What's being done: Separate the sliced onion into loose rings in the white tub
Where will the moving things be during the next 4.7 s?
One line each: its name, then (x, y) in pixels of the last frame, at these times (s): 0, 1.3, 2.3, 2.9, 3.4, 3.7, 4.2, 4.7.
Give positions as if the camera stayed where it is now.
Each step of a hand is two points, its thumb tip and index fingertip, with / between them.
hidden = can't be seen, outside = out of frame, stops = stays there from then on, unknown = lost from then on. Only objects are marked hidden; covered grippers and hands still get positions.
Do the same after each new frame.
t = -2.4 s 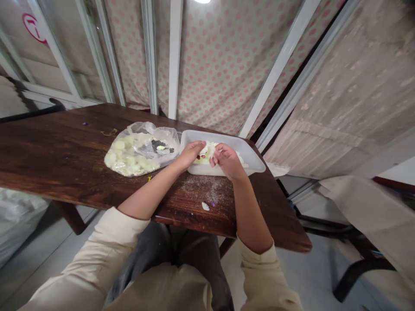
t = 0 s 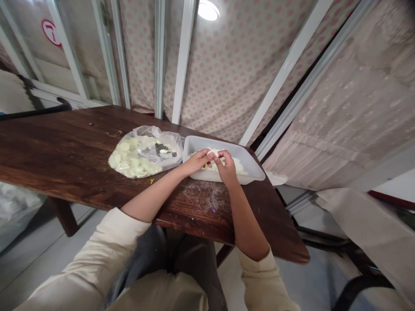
right hand: (215, 156)/(216, 159) (225, 153)/(224, 156) (219, 155)/(217, 160) (223, 153)/(221, 156) (226, 153)/(225, 159) (225, 153)/(224, 155) (225, 153)/(224, 159) (219, 154)/(218, 159)

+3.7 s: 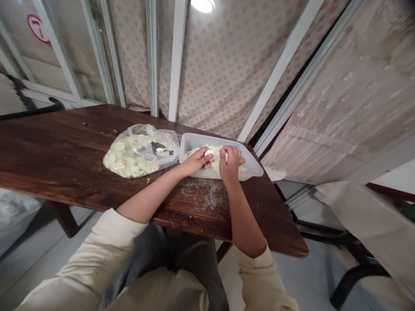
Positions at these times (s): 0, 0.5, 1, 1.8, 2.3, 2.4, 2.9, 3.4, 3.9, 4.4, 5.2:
stack of pale onion slices: (209, 153) (210, 153) (210, 153) (211, 153) (210, 153) (211, 153) (210, 152) (213, 153) (209, 152) (213, 154) (195, 153)
left hand: (215, 155)/(211, 158) (215, 156)/(212, 159) (215, 155)/(212, 159) (215, 155)/(212, 160) (215, 155)/(212, 159) (215, 155)/(212, 159) (216, 154)/(213, 158) (216, 155)/(213, 159) (215, 153)/(210, 157) (218, 160)/(214, 158) (194, 155)/(195, 153)

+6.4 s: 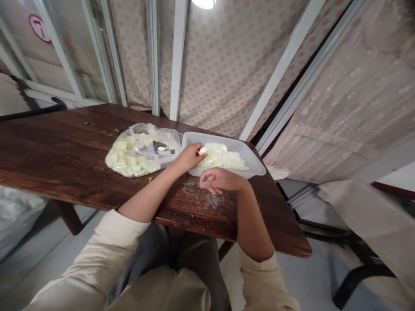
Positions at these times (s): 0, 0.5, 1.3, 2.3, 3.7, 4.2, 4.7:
stack of pale onion slices: (202, 150) (202, 152) (203, 152) (202, 150) (210, 154) (212, 152) (208, 148)
left hand: (207, 154)/(203, 155) (205, 156)/(203, 153) (206, 157)/(202, 154) (204, 154)/(202, 149) (217, 159)/(207, 160) (216, 156)/(208, 160) (213, 150)/(206, 156)
right hand: (202, 183)/(204, 184) (205, 190)/(206, 187) (225, 149)/(228, 158) (240, 148)/(241, 149) (216, 151)/(217, 154) (220, 150)/(220, 155) (227, 147)/(228, 152)

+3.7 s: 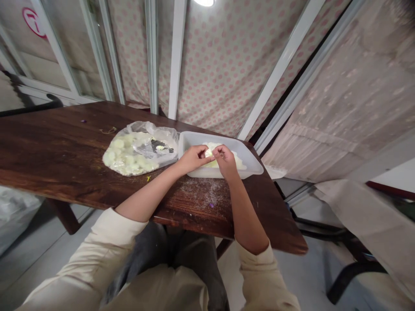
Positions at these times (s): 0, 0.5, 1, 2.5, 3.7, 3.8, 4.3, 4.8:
left hand: (215, 158)/(205, 159) (215, 155)/(207, 159) (212, 149)/(204, 155) (215, 154)/(208, 157) stops
right hand: (214, 150)/(215, 153) (219, 149)/(218, 155) (225, 146)/(227, 151) (215, 150)/(215, 156) (216, 150)/(217, 158) (216, 150)/(218, 158) (215, 150)/(215, 157) (215, 149)/(215, 155)

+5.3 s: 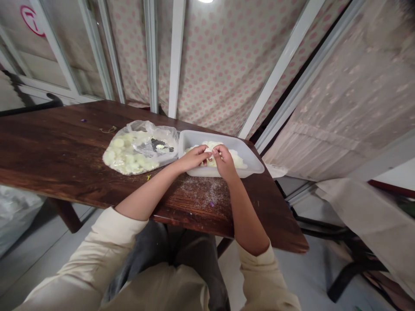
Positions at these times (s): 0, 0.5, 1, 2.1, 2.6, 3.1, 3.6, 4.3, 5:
right hand: (214, 149)/(214, 156) (215, 148)/(211, 151) (219, 147)/(220, 153) (215, 150)/(219, 155) (222, 146)/(218, 150) (214, 150)/(214, 157) (220, 147)/(220, 150) (215, 150)/(214, 156) (213, 150)/(213, 157)

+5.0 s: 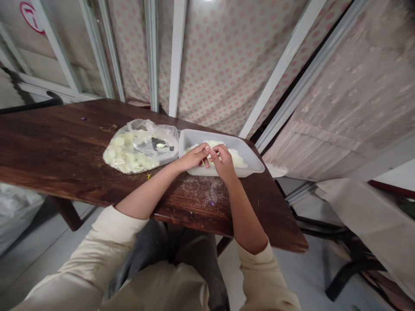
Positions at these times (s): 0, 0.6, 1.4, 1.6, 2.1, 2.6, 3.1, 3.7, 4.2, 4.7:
right hand: (213, 150)/(213, 156) (214, 149)/(214, 156) (224, 146)/(224, 154) (214, 149)/(214, 153) (215, 150)/(213, 154) (218, 148)/(216, 149) (215, 149)/(214, 154) (219, 147)/(218, 150) (215, 149)/(214, 154) (214, 149)/(213, 153)

